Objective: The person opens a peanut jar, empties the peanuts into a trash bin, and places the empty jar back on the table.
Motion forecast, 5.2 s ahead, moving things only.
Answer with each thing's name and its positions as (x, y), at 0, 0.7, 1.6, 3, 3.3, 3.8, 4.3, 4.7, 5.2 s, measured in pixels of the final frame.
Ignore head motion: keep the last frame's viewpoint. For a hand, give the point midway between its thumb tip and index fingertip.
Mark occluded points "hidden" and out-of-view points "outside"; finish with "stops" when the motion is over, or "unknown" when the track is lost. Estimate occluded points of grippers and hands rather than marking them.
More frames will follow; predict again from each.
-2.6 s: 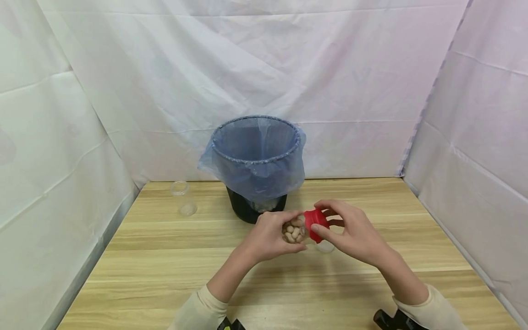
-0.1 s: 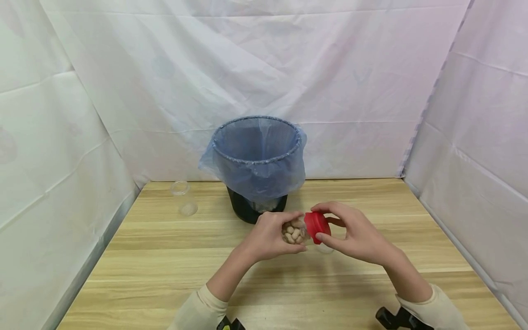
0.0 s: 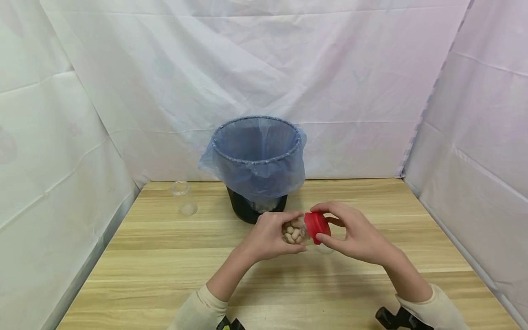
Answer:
clear plastic peanut jar: (296, 231) (297, 230) (297, 227) (297, 218) stops
red jar lid: (318, 226) (318, 226) (327, 219) (338, 214) (338, 217) (338, 223) stops
left hand: (306, 234) (306, 233) (303, 230) (300, 221) stops
right hand: (313, 227) (312, 226) (322, 218) (332, 214) (333, 218) (333, 224) (332, 226) (332, 227) (332, 221)

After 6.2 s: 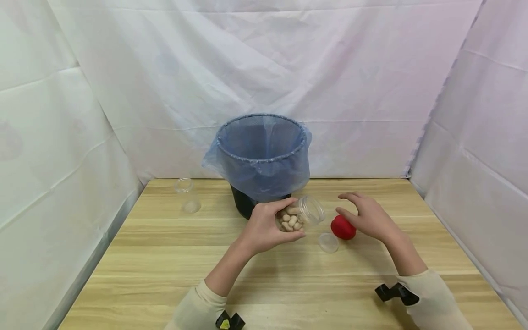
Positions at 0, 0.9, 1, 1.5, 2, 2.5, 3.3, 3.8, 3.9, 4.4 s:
clear plastic peanut jar: (299, 216) (289, 213) (283, 211) (241, 191) (201, 174) (194, 172) stops
left hand: (301, 219) (294, 217) (288, 215) (243, 194) (204, 181) (198, 178) stops
right hand: (339, 205) (334, 206) (333, 206) (333, 206) (333, 205) (330, 193) (311, 147) (306, 137) (306, 135) (301, 126)

